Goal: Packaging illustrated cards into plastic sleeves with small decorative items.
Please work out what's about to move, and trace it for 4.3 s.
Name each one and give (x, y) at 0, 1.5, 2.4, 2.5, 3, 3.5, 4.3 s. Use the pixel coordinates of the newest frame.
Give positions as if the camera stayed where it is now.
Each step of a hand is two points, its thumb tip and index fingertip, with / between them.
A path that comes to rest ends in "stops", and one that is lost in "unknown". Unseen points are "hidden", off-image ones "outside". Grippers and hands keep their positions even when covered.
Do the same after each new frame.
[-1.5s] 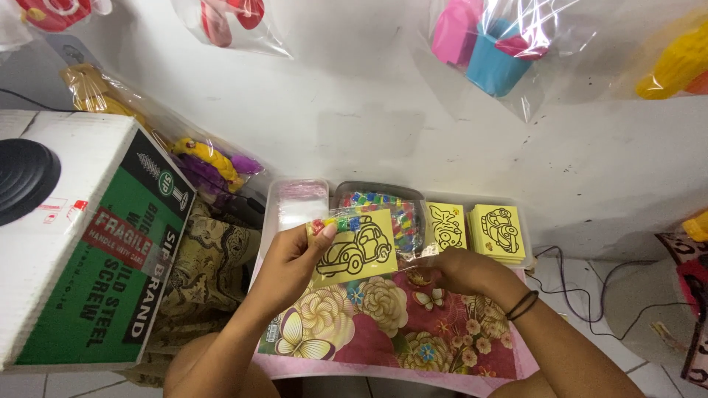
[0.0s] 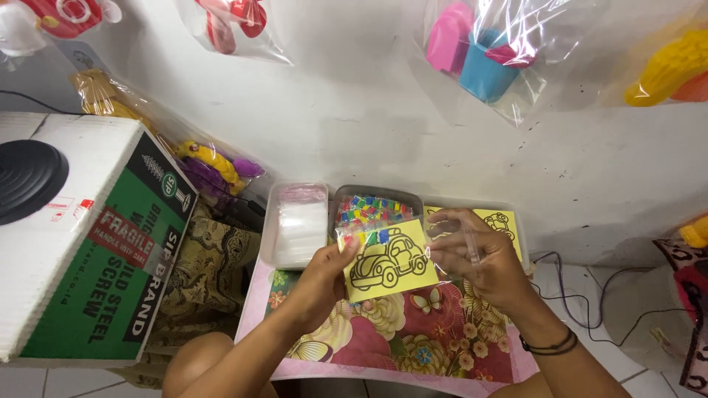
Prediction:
clear sleeve with yellow car card and colorful pieces: (384, 260) (367, 247) (366, 251) (367, 250) stops
left hand: (362, 246)/(372, 254) (366, 258)/(359, 241) (368, 260)/(361, 244) stops
right hand: (431, 255)/(426, 249) (431, 256)/(417, 260) (425, 258)/(408, 265) (424, 257)/(408, 266) (424, 260)/(409, 272) (424, 258)/(410, 271) (424, 264)/(403, 271)

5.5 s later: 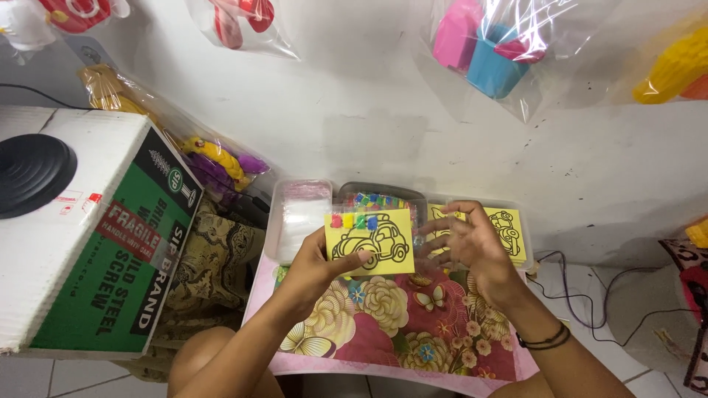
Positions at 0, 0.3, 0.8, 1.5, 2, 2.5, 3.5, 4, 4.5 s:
clear sleeve with yellow car card and colorful pieces: (370, 242) (380, 241) (413, 263) (397, 278) (398, 262) (393, 261) (402, 272) (389, 265) (387, 252)
left hand: (373, 256)/(365, 237) (378, 253)/(376, 239) (370, 253)/(368, 233) (365, 249)/(357, 229) (371, 254)/(378, 242) (369, 251)/(379, 250) (384, 254)/(375, 235) (372, 247)/(374, 243) (362, 252)/(379, 231)
right hand: (455, 244)/(440, 209) (433, 257)/(453, 195) (450, 245)/(468, 186) (429, 257)/(426, 222) (425, 252)/(414, 237) (416, 252)/(411, 251) (423, 243)/(412, 245) (411, 253)/(399, 238) (405, 250)/(395, 234)

